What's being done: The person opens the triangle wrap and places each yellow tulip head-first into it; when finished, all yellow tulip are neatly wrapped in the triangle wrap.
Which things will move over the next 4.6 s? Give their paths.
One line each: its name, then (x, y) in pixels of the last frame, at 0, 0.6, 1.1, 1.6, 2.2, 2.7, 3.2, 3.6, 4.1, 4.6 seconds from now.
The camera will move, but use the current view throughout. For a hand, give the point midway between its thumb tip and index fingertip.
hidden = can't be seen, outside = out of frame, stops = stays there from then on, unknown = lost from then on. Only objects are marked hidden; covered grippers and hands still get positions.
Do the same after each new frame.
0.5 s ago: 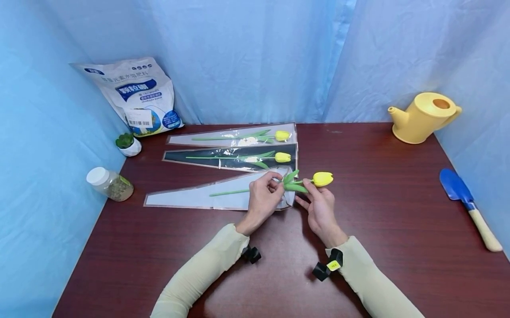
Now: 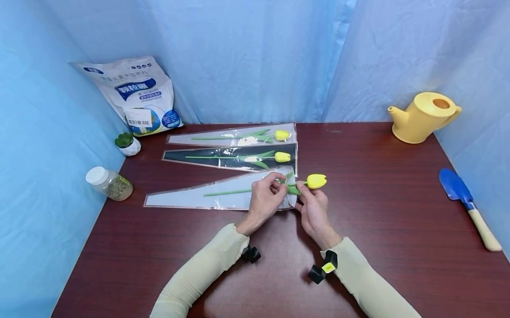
yellow tulip with green stem: (278, 187) (283, 185) (290, 183) (292, 180) (289, 176) (279, 178) (265, 183) (261, 186) (260, 187) (256, 187)
white triangular plastic flower wrap: (232, 193) (237, 192) (244, 189) (246, 190) (243, 188) (244, 189) (245, 189) (245, 188) (243, 188) (239, 188)
left hand: (290, 182) (282, 175) (280, 183) (275, 181) (272, 178) (273, 179) (274, 179) (275, 179) (273, 181) (269, 181)
right hand: (302, 181) (308, 179) (316, 176) (319, 172) (328, 166) (322, 169) (313, 174) (307, 177) (310, 178) (306, 186)

